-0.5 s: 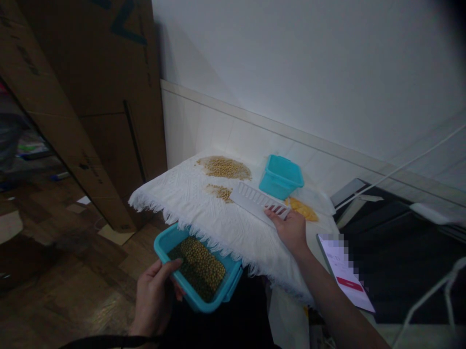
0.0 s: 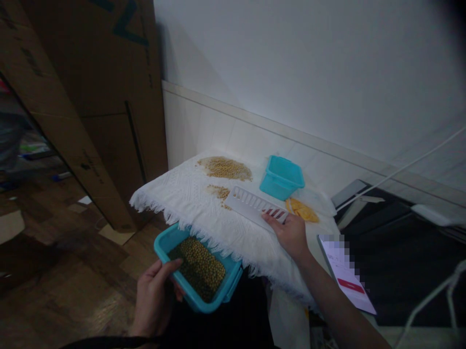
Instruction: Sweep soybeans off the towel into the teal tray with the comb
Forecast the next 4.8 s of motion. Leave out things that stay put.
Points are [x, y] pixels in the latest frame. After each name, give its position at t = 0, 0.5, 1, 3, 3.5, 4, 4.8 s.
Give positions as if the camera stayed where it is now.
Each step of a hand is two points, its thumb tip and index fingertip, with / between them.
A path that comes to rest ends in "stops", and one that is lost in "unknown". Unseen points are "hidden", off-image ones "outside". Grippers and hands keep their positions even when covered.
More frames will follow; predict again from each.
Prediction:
white plastic comb: [255, 207] [257, 214] [248, 209] [242, 213] [234, 230] [243, 204] [254, 187]
right hand: [262, 212]/[264, 222] [264, 217]/[265, 221] [254, 213]/[256, 220] [246, 218]/[247, 224] [244, 232]/[242, 235] [249, 205]/[250, 207] [260, 190]/[264, 196]

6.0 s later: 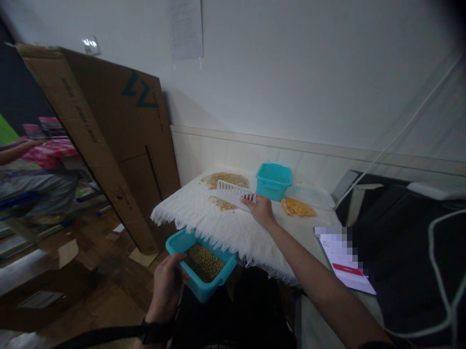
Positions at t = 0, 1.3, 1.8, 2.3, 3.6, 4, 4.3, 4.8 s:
white plastic comb: [235, 195] [236, 198] [217, 196] [237, 190] [230, 194] [239, 192] [244, 201] [255, 202]
right hand: [241, 199]/[248, 207] [240, 200]/[246, 202] [224, 198]/[226, 197] [242, 188]/[245, 190] [234, 195]/[239, 197] [244, 193]/[248, 195] [252, 202]/[256, 206] [261, 200]/[265, 202]

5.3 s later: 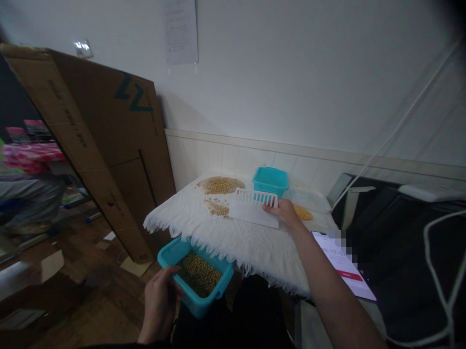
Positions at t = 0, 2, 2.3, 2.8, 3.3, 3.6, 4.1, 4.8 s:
white plastic comb: [255, 207] [221, 243] [227, 232] [245, 212] [245, 212] [244, 214] [244, 214] [228, 229]
right hand: [258, 206]/[263, 206] [236, 248]/[226, 245] [238, 232]/[237, 236] [251, 214]/[257, 223] [251, 216]/[254, 223] [251, 217]/[253, 223] [250, 218]/[254, 224] [236, 232]/[240, 241]

